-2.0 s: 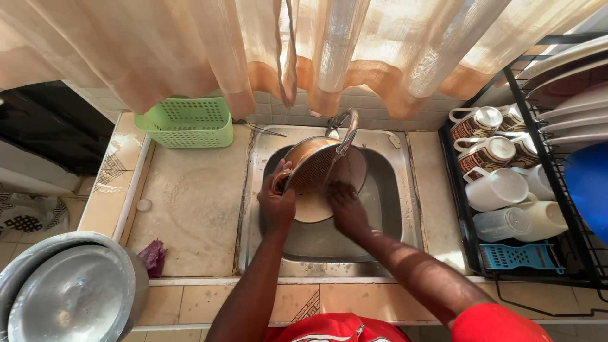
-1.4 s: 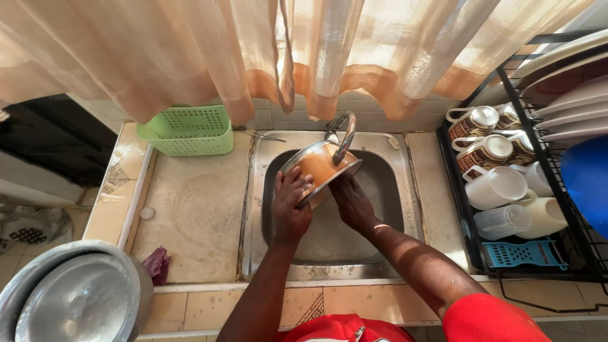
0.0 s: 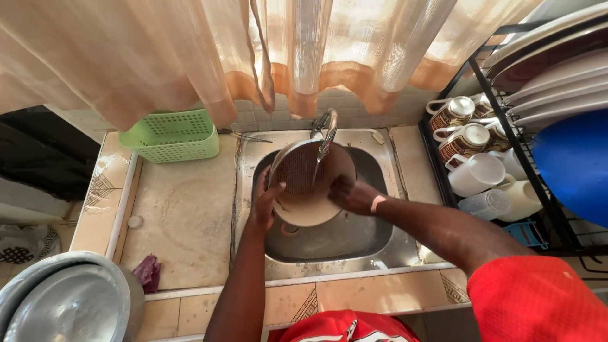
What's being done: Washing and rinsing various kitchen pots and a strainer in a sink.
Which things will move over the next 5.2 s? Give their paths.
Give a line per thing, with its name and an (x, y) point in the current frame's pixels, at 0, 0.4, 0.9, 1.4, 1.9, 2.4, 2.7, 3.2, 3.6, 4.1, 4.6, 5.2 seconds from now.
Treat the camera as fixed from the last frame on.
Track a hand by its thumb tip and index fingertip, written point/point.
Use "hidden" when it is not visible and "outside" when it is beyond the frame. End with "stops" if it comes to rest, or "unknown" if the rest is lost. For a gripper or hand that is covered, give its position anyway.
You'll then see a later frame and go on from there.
copper-colored pot with two handles: (312, 182) (308, 173) (317, 183) (317, 185) (317, 181) (322, 181) (326, 182) (322, 179) (323, 186) (319, 185) (319, 192) (316, 185)
left hand: (284, 183)/(270, 167) (276, 188)/(257, 169) (289, 186)/(276, 166) (285, 193)/(274, 169) (286, 186)/(274, 168) (289, 185)/(281, 169) (293, 197)/(287, 180) (289, 197)/(282, 174) (286, 191)/(288, 185) (279, 187)/(295, 187) (271, 173)/(298, 180) (265, 173)/(278, 179)
right hand: (337, 197)/(329, 194) (287, 227)/(275, 206) (338, 209)/(324, 205) (307, 230)/(293, 216) (320, 216)/(316, 210) (319, 209)/(334, 194) (310, 205)/(299, 180) (311, 207)/(304, 181) (322, 238)/(322, 236) (324, 224)/(333, 219) (365, 178)/(363, 184) (358, 164)/(341, 167)

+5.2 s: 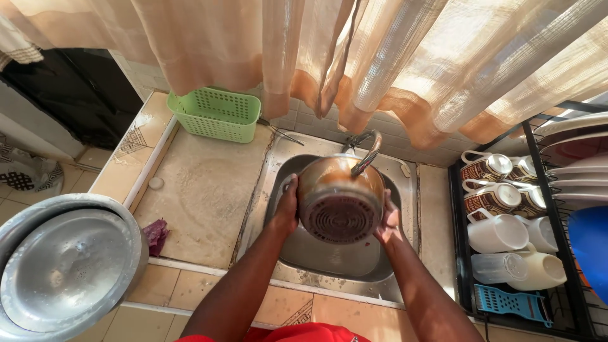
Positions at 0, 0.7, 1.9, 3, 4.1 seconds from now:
copper-colored pot with two handles: (340, 198) (335, 190) (334, 184) (357, 201) (342, 218)
left hand: (297, 171)/(306, 181) (296, 175)/(302, 186) (288, 168)/(302, 170) (333, 160)/(334, 168) (352, 176)/(338, 183)
right hand: (384, 188)/(367, 187) (308, 191)/(314, 171) (317, 189)/(314, 178) (404, 182)/(391, 196) (347, 171)/(346, 177)

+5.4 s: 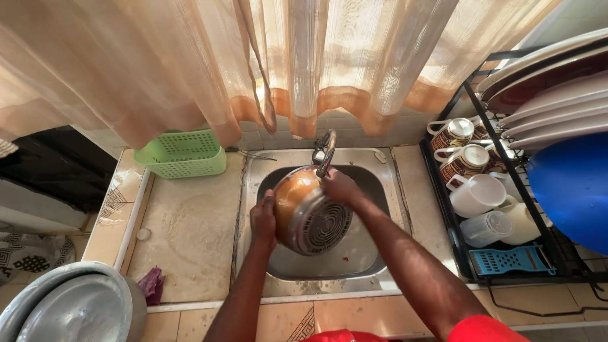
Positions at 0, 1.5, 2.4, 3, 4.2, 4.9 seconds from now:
copper-colored pot with two handles: (312, 211) (313, 214) (318, 200) (316, 202) (318, 213) (305, 213)
left hand: (269, 195)/(280, 204) (315, 184)/(316, 170) (286, 189)/(291, 207) (278, 194)/(288, 210) (277, 192)/(295, 194) (263, 194)/(275, 216)
right hand: (319, 175)/(321, 173) (325, 173)/(321, 181) (294, 213)/(291, 190) (293, 204)/(301, 188) (355, 181)/(347, 193) (331, 173)/(327, 181)

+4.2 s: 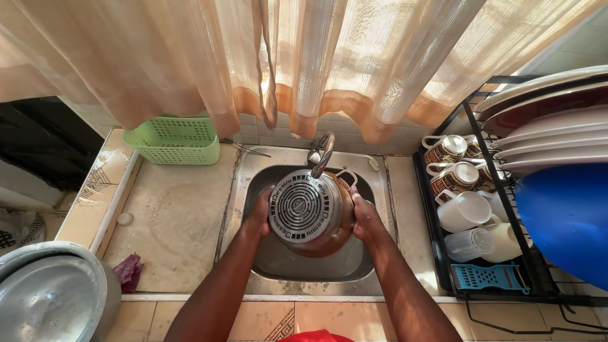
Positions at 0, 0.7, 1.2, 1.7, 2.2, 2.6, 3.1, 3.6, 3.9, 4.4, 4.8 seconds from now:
copper-colored pot with two handles: (311, 212) (298, 211) (290, 212) (284, 212) (292, 217) (313, 220) (303, 215) (307, 222) (306, 235) (289, 222) (315, 221)
left hand: (271, 186)/(288, 191) (260, 187)/(268, 210) (253, 200)/(253, 213) (252, 224)/(261, 219) (263, 217)/(247, 222) (263, 207)/(276, 206) (269, 196)/(284, 200) (286, 207)/(296, 225) (305, 229)/(299, 238) (309, 275)/(301, 279) (284, 270)/(282, 264)
right hand: (351, 184)/(342, 195) (326, 173)/(322, 181) (307, 180)/(304, 190) (297, 162)/(300, 176) (309, 186)/(300, 180) (333, 179)/(331, 180) (313, 213)/(325, 196) (327, 178)/(324, 188) (328, 189)/(321, 200) (323, 222)/(312, 214) (350, 229)/(352, 204)

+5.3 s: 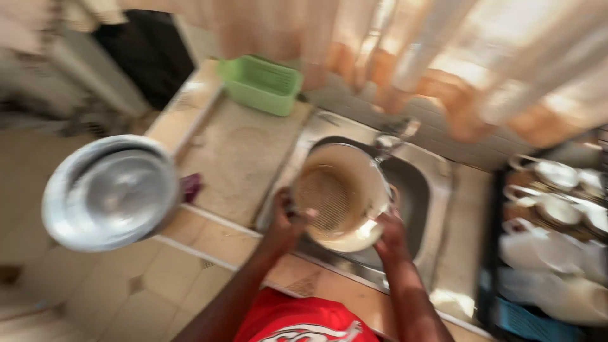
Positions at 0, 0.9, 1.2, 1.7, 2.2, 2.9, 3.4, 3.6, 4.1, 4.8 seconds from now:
copper-colored pot with two handles: (340, 197) (350, 182) (336, 166) (304, 156) (281, 135) (178, 89) (175, 96) stops
deep aluminum pot with wide rim: (112, 193) (112, 193) (112, 193) (112, 193) (112, 193) (112, 193) (112, 193) (112, 193) (116, 203) (189, 234)
shallow aluminum bowl: (120, 194) (120, 194) (120, 194) (120, 194) (120, 194) (120, 194) (120, 194) (120, 194) (124, 201) (195, 231)
left hand: (321, 210)/(292, 188) (339, 259)/(318, 195) (238, 220)/(213, 191) (102, 216)/(84, 208) (31, 227)/(27, 221) (20, 233)/(23, 227) (76, 216)/(57, 209) (83, 211)/(62, 199) (101, 206)/(82, 188) (181, 201)/(167, 197)
right hand: (373, 217)/(380, 203) (307, 193)/(304, 182) (307, 207)/(303, 196) (283, 187)/(281, 176) (246, 155)/(246, 143) (189, 137)/(199, 124) (184, 121)/(200, 119) (165, 122)/(195, 131) (153, 199)/(164, 190) (240, 224)/(244, 220)

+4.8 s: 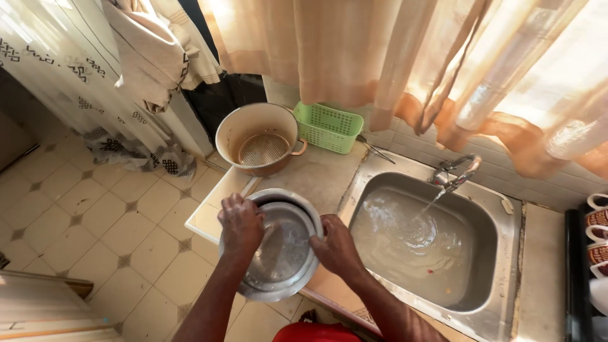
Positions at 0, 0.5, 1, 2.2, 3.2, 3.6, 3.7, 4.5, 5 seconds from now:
deep aluminum pot with wide rim: (271, 245) (330, 238) (401, 218) (449, 208) (415, 225) (413, 215) (414, 222) (440, 228) (442, 230)
shallow aluminum bowl: (273, 244) (328, 238) (240, 205) (234, 201) stops
left hand: (262, 218)/(252, 213) (310, 205)/(305, 203) (219, 229)/(210, 221) (233, 202)/(237, 199) (378, 224)/(380, 222) (386, 228)/(387, 224) (377, 226)/(378, 224) (376, 228)/(377, 227) (402, 231)/(395, 224)
right hand: (316, 239)/(318, 236) (368, 232)/(371, 230) (438, 234)/(437, 235) (486, 233)/(486, 223) (454, 239)/(455, 232) (453, 234)/(451, 220) (452, 239)/(451, 225) (480, 242)/(483, 225) (482, 237)/(486, 220)

